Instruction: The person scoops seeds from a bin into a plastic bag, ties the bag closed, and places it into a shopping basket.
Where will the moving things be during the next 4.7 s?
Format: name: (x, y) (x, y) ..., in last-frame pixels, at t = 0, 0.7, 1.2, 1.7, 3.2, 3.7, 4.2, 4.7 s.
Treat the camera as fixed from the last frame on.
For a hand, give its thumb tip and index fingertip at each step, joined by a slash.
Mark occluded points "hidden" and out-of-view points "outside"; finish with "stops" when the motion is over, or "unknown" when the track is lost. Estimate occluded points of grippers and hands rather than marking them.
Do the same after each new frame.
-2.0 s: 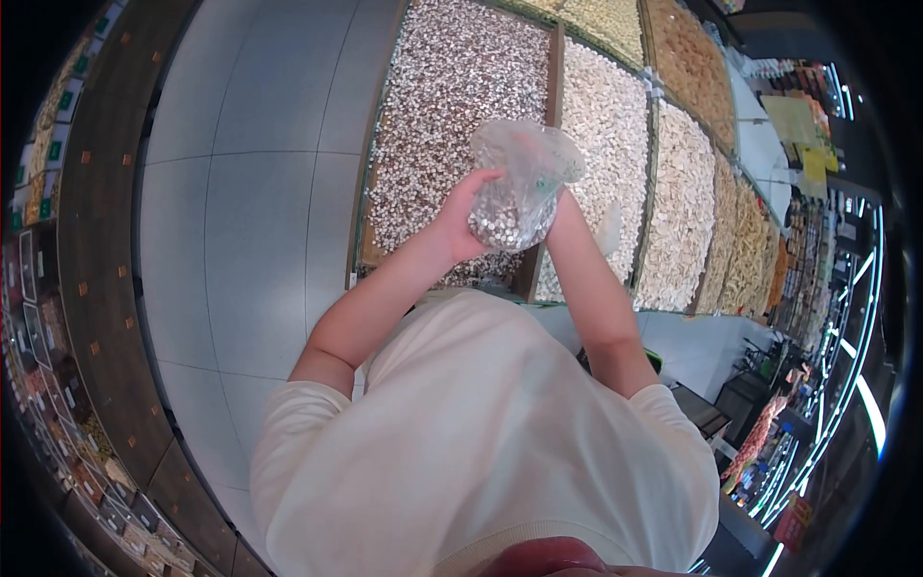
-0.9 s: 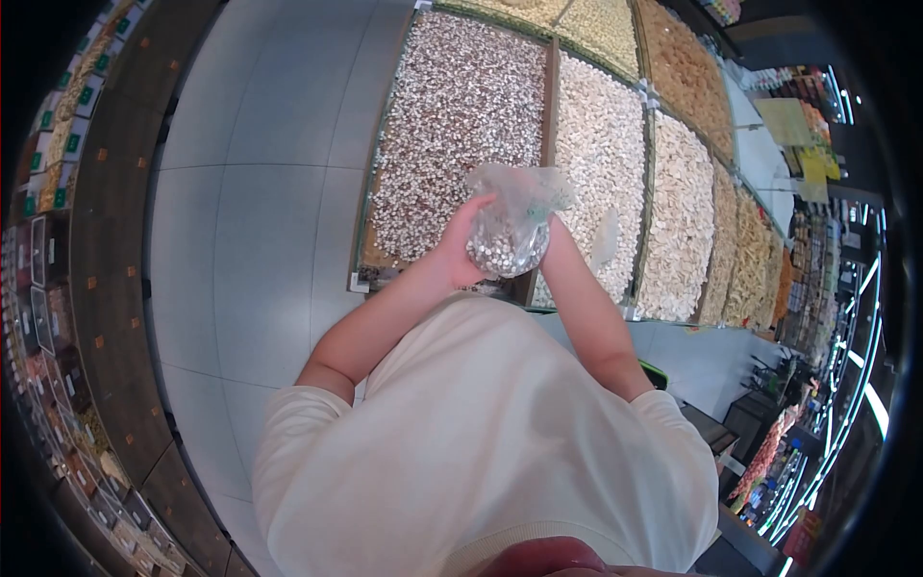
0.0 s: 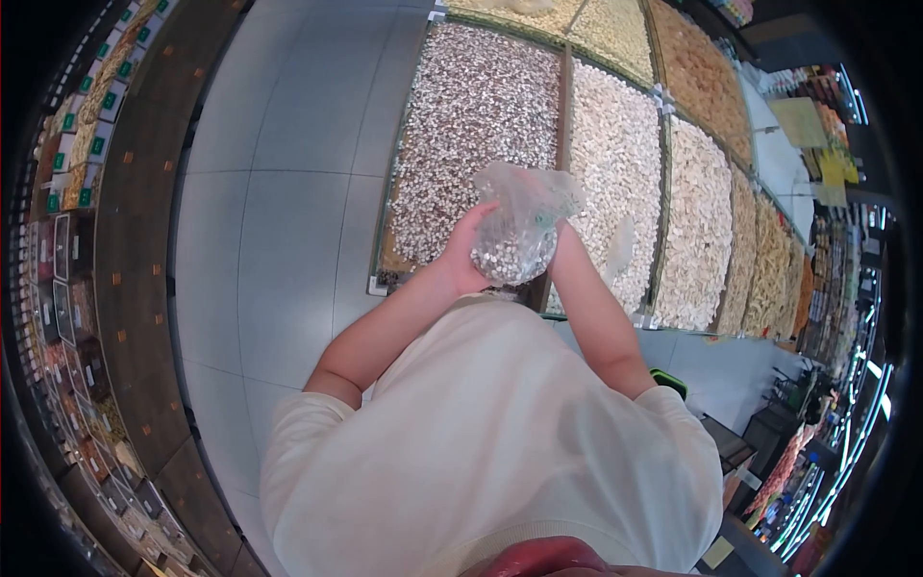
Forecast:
clear plastic bag: (521, 221) (532, 198) (529, 195) (527, 202) (525, 230) (527, 231) (531, 229) (529, 221)
left hand: (496, 203)/(529, 210) (505, 173)/(539, 182) (499, 172)/(533, 181) (501, 178)/(534, 187) (506, 203)/(535, 212) (507, 202)/(541, 212) (509, 199)/(545, 207) (497, 187)/(542, 193)
right hand: (502, 184)/(492, 180) (524, 152)/(512, 152) (521, 150)/(508, 153) (520, 155)/(507, 160) (518, 186)/(504, 191) (521, 182)/(506, 186) (525, 188)/(509, 191) (530, 180)/(513, 183)

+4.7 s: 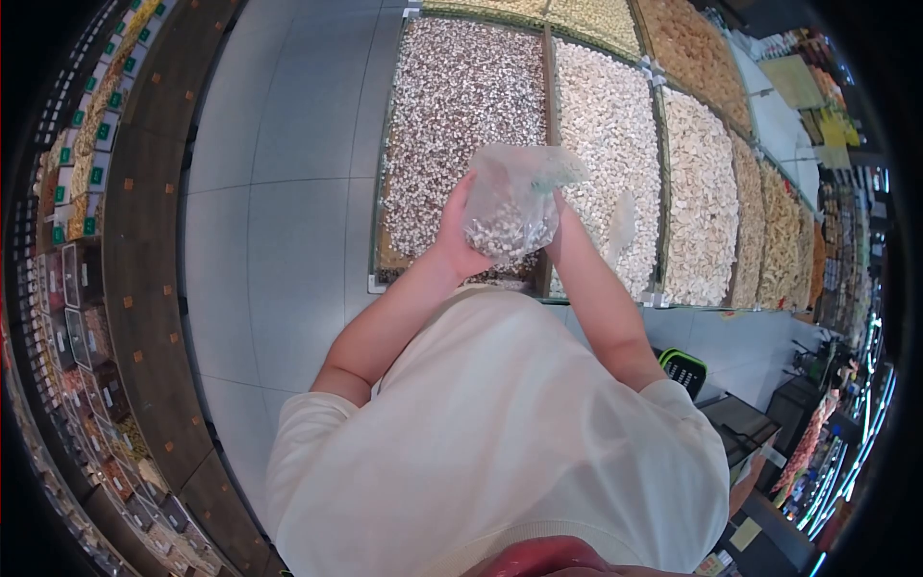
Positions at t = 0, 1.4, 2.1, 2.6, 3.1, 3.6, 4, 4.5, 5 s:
clear plastic bag: (515, 202) (511, 204) (511, 201) (507, 187) (503, 180) (508, 192) stops
right hand: (514, 161)/(497, 166) (510, 159)/(490, 164) (514, 156)/(492, 161) (515, 148)/(493, 153) (514, 143)/(490, 148) (513, 152)/(488, 156) (523, 158)/(497, 161) (536, 165)/(509, 163) (519, 154)/(497, 157)

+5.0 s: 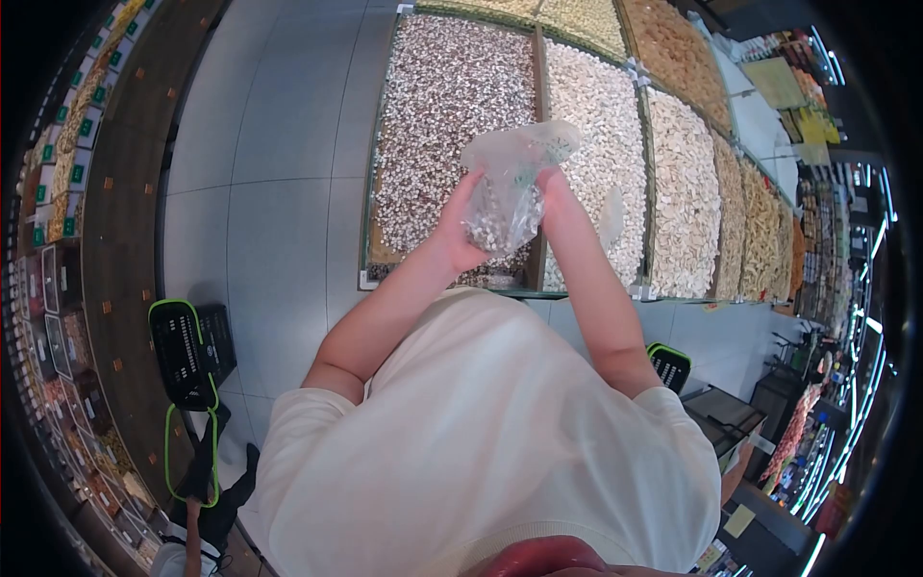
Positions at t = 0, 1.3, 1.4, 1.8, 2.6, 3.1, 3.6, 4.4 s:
left hand: (482, 170)/(520, 174) (485, 167)/(526, 176) (487, 165)/(529, 174) (488, 159)/(528, 167) (477, 151)/(523, 152) (480, 156)/(523, 159) (482, 156)/(526, 159) (487, 145)/(535, 152)
right hand: (521, 145)/(499, 148) (521, 141)/(498, 143) (523, 141)/(499, 143) (523, 140)/(499, 141) (520, 128)/(502, 133) (535, 151)/(505, 150) (537, 134)/(505, 135) (531, 134)/(506, 138)

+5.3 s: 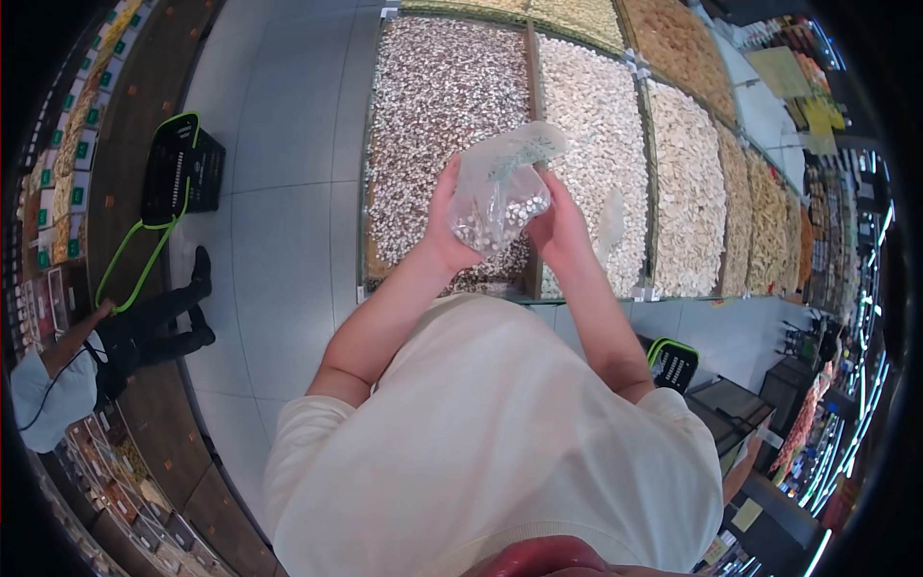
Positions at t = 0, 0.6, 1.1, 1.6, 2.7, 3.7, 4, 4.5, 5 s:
right hand: (552, 175)/(530, 173) (546, 205)/(542, 205) (545, 206)/(538, 211) (560, 191)/(554, 195) (571, 189)/(555, 199) (585, 188)/(569, 192) (577, 182)/(567, 185) (583, 164)/(575, 167) (593, 146)/(584, 149)

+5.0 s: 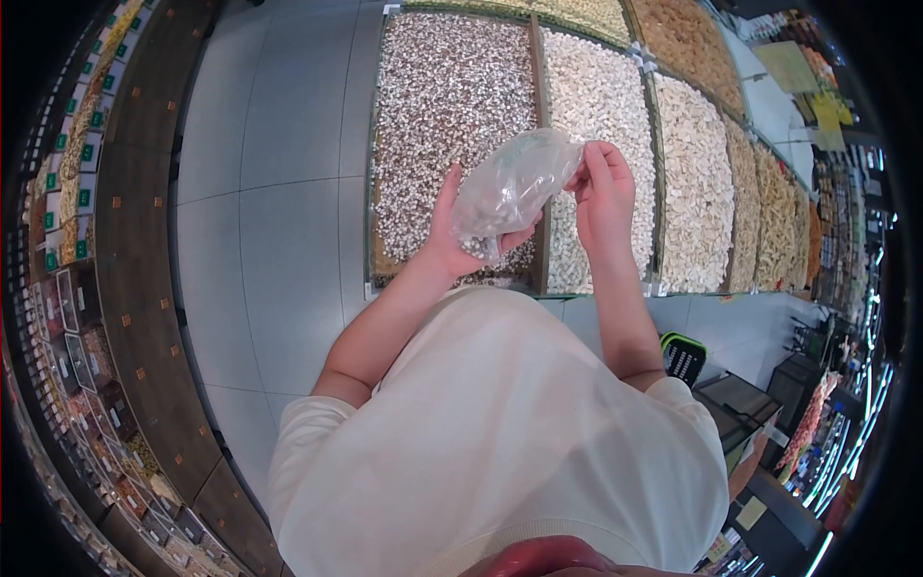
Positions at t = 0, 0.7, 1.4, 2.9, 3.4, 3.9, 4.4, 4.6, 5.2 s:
clear plastic bag: (515, 186) (515, 177) (512, 170) (535, 166) (549, 155) (563, 164) (568, 179) (587, 185) (575, 170)
left hand: (456, 165)/(520, 172) (455, 171)/(518, 180) (456, 173)/(511, 177) (493, 163)/(542, 179) (503, 166)/(552, 186) (504, 175)/(549, 189) (482, 194)/(517, 204) (471, 197)/(504, 206) (479, 194)/(473, 181)
right hand: (595, 147)/(586, 149) (593, 118)/(582, 119) (589, 98)/(580, 100) (605, 114)/(599, 121) (610, 101)/(602, 109) (628, 111)/(619, 118) (639, 133)/(630, 140) (642, 137)/(631, 142) (648, 153)/(637, 153)

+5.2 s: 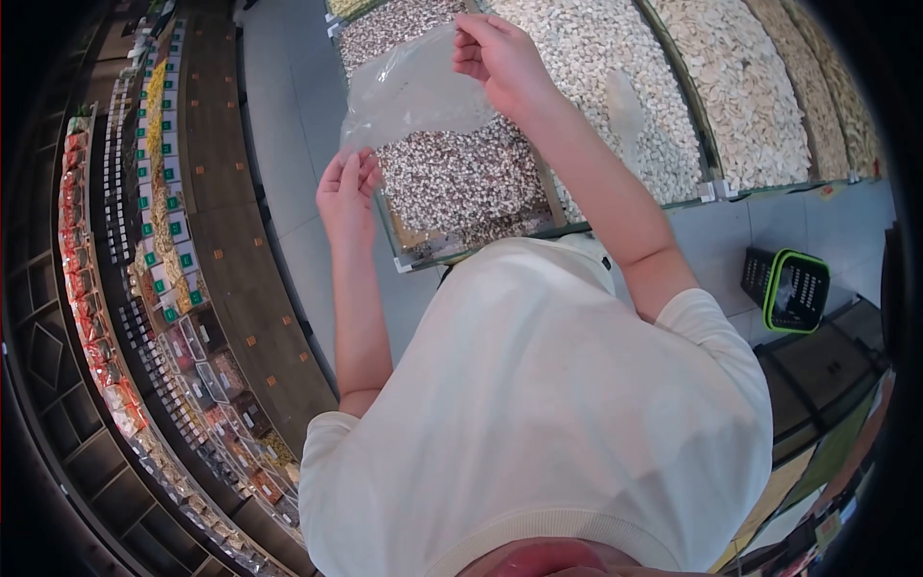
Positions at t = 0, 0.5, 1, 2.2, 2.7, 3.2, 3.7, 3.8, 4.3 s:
clear plastic bag: (417, 89) (416, 92) (431, 95) (475, 123) (436, 151) (481, 195) (678, 261) (721, 322) (784, 417)
left hand: (354, 159)/(355, 150) (338, 158)/(343, 149) (327, 159)/(331, 149) (404, 188)/(413, 180) (443, 197)/(473, 200) (430, 200)/(445, 196) (617, 291)/(632, 272) (686, 339)/(699, 327) (772, 435)/(777, 431)
right hand: (463, 20)/(460, 29) (484, 26)/(479, 35) (511, 35)/(509, 40) (541, 85)/(528, 79) (500, 151)/(484, 147) (554, 257)/(542, 247) (670, 349)/(660, 338) (698, 369)/(688, 357) (767, 434)/(759, 410)

